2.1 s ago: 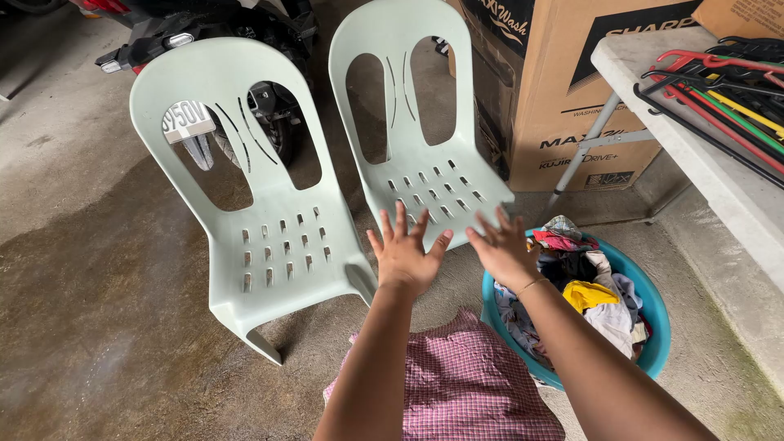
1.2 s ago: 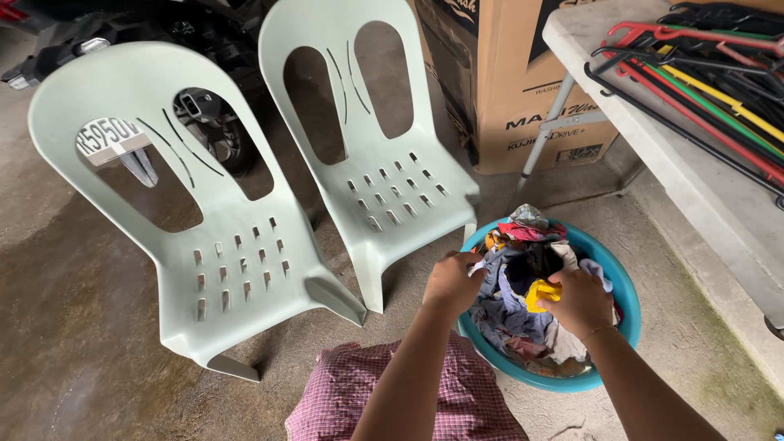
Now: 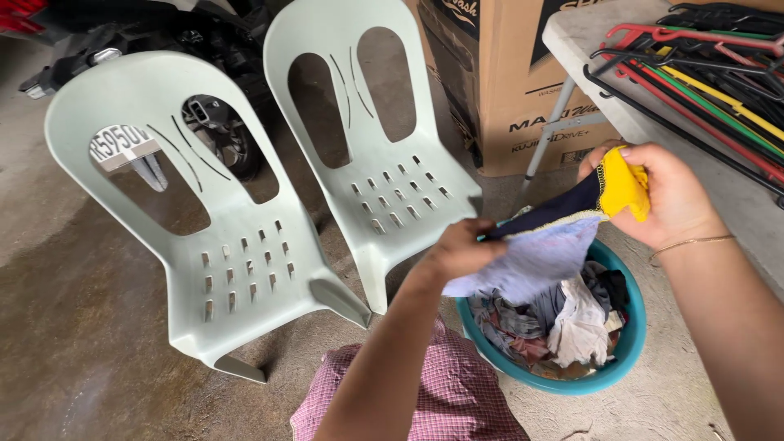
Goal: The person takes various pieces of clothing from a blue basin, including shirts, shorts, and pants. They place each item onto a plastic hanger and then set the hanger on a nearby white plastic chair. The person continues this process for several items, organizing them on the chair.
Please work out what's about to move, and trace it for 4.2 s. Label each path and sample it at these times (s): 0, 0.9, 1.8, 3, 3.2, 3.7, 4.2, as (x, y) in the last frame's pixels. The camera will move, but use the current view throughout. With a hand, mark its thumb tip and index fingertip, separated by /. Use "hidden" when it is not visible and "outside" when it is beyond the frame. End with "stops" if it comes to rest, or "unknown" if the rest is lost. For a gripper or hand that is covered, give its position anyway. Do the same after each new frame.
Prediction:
yellow, navy and lavender shirt: (557, 233) (429, 226) (460, 182) (379, 241) (305, 285) (292, 270) (362, 252)
left hand: (503, 248)/(500, 232) (406, 209)/(407, 231) (337, 178)/(342, 177) (245, 180)/(273, 189) (306, 140)/(336, 151) (336, 132)/(350, 123) (335, 199)/(343, 184)
right hand: (629, 154)/(600, 161) (459, 179)/(453, 178) (498, 123)/(485, 111) (538, 167)/(543, 163) (468, 221)/(465, 204) (403, 205)/(407, 194) (496, 199)/(481, 180)

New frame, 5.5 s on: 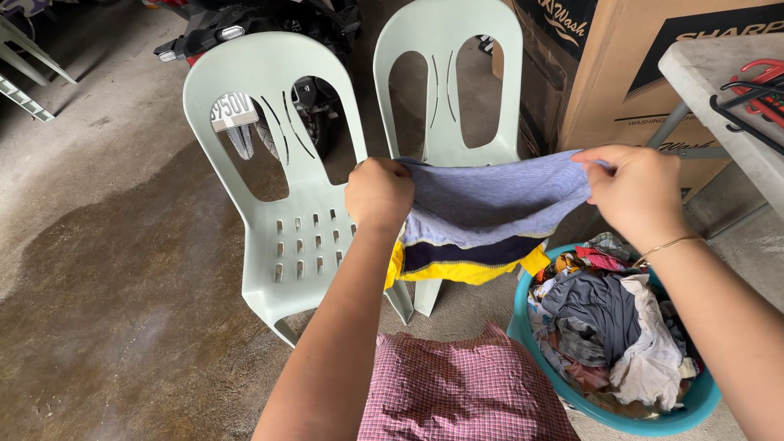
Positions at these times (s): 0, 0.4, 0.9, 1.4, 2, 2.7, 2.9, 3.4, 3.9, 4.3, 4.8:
yellow, navy and lavender shirt: (480, 220) (487, 234) (502, 215) (493, 274) (517, 234) (538, 208) (526, 226) (485, 250) (412, 268) (464, 252) (518, 243)
left hand: (398, 179)/(403, 174) (408, 203)/(401, 191) (369, 191)/(388, 176) (529, 195)/(536, 181) (499, 244)/(497, 209) (421, 179)/(434, 177) (399, 172)/(408, 177) (429, 150)/(433, 161) (454, 230)/(447, 216) (451, 250)/(448, 216) (422, 208)/(419, 209)
right hand: (593, 170)/(582, 164) (596, 205)/(558, 196) (672, 205)/(632, 185) (506, 230)/(505, 221) (553, 162)/(532, 164) (672, 137)/(655, 161) (687, 133)/(668, 170) (573, 206)/(606, 190) (533, 176)/(547, 177) (494, 199)/(493, 209) (597, 155)/(595, 159)

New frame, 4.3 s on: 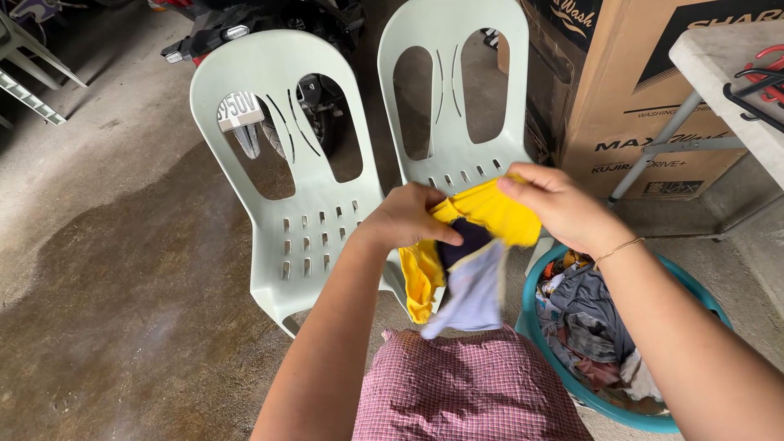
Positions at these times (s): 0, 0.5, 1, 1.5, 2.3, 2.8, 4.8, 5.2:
yellow, navy and lavender shirt: (468, 245) (522, 235) (473, 250) (488, 204) (506, 241) (529, 259) outside (741, 332)
left hand: (455, 244)/(451, 209) (425, 202)/(421, 204) (383, 231)/(390, 210) (394, 164)/(404, 173) (418, 153)/(426, 145) (502, 186)/(492, 164) outside (730, 246)/outside
right hand: (496, 191)/(496, 201) (600, 144)/(598, 148) (570, 213)/(578, 208) (570, 153)/(566, 166) (587, 208)/(578, 195) (585, 245)/(597, 245) outside outside

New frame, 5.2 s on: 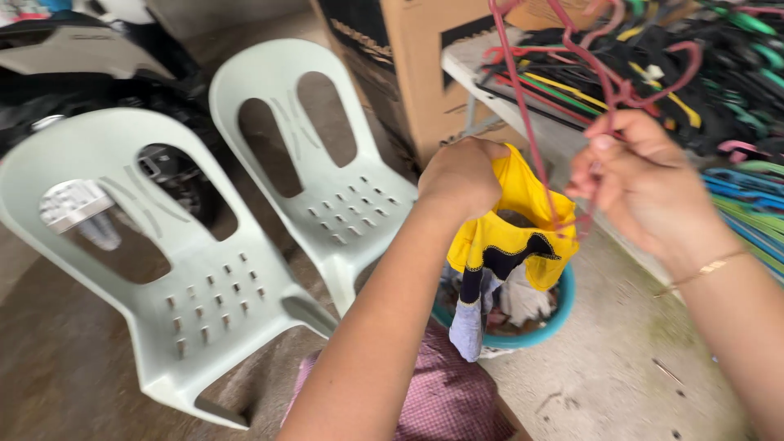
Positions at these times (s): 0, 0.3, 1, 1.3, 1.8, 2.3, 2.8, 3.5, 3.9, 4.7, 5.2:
yellow, navy and lavender shirt: (508, 239) (398, 227) (298, 229) (278, 244) (285, 246) (295, 234) (289, 229) (254, 217) (244, 218) (180, 208) (116, 155)
dusty pink plastic hanger: (570, 92) (424, 72) (288, 180) (289, 174) (286, 178) (274, 175) (255, 162) (219, 144) (227, 129) (139, 147) (53, 85)
left hand: (479, 183)/(508, 150) (362, 173)/(391, 137) (212, 216)/(230, 190) (226, 194)/(224, 176) (216, 179)/(215, 183) (212, 200)/(213, 201) (199, 195)/(205, 196) (196, 245)/(171, 228) (154, 268)/(156, 276) (70, 195)/(74, 198) outside/(9, 133)
right hand: (598, 142)/(594, 136) (431, 111)/(431, 108) (328, 177)/(306, 171) (318, 169)/(300, 156) (315, 181)/(300, 168) (352, 184)/(355, 173) (345, 164)/(329, 144) (284, 153)/(284, 143) (287, 137)/(285, 128) (237, 136)/(237, 137) (165, 87)/(156, 91)

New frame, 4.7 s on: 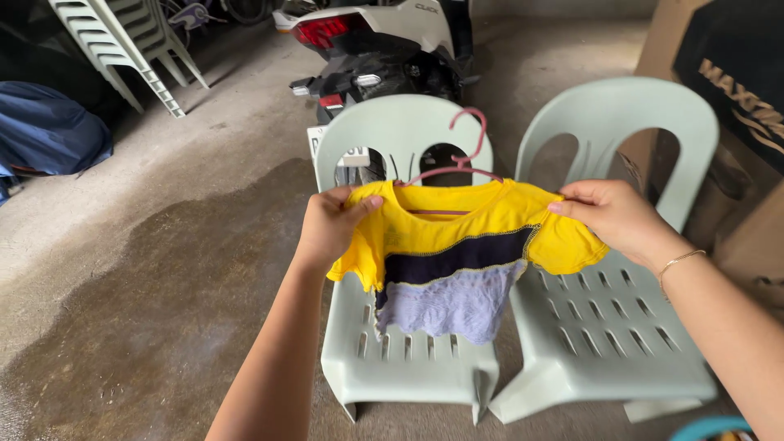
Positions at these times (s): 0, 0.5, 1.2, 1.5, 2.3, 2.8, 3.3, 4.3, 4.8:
yellow, navy and lavender shirt: (451, 255) (408, 156) (412, 139) (407, 142) (405, 155) stops
dusty pink plastic hanger: (453, 174) (403, 72) hidden hidden hidden hidden hidden hidden hidden
left hand: (376, 201)/(373, 201) (337, 112)/(347, 105) (356, 100)/(337, 76) (363, 123)/(334, 80) (495, 255)/(481, 194) outside/(697, 367) outside outside outside/(748, 417)
right hand: (556, 204)/(548, 200) (492, 105)/(479, 106) (457, 95)/(472, 72) (441, 110)/(457, 66) (580, 277)/(566, 214) outside outside outside outside/(767, 389)

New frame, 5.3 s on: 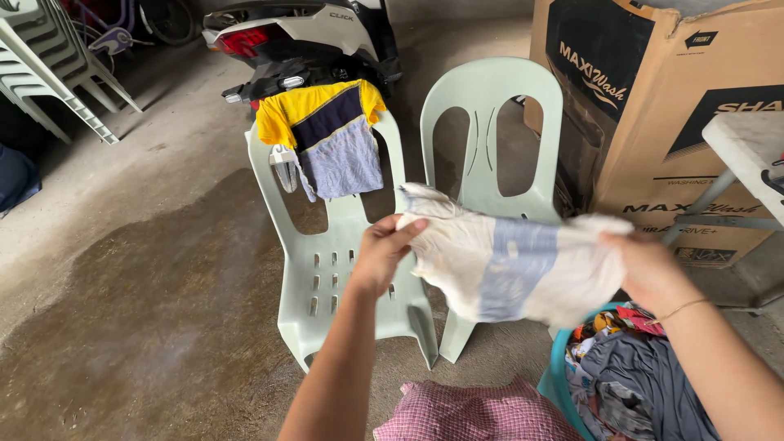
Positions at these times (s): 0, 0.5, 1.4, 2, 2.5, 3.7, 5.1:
white shirt with blue stripe: (514, 263) (451, 296) (560, 306) outside outside outside outside
left hand: (422, 226)/(423, 225) (447, 290)/(435, 269) (471, 227)/(470, 241) outside outside outside outside
right hand: (593, 238)/(582, 234) (518, 243)/(519, 246) (660, 264)/(666, 263) outside outside outside outside

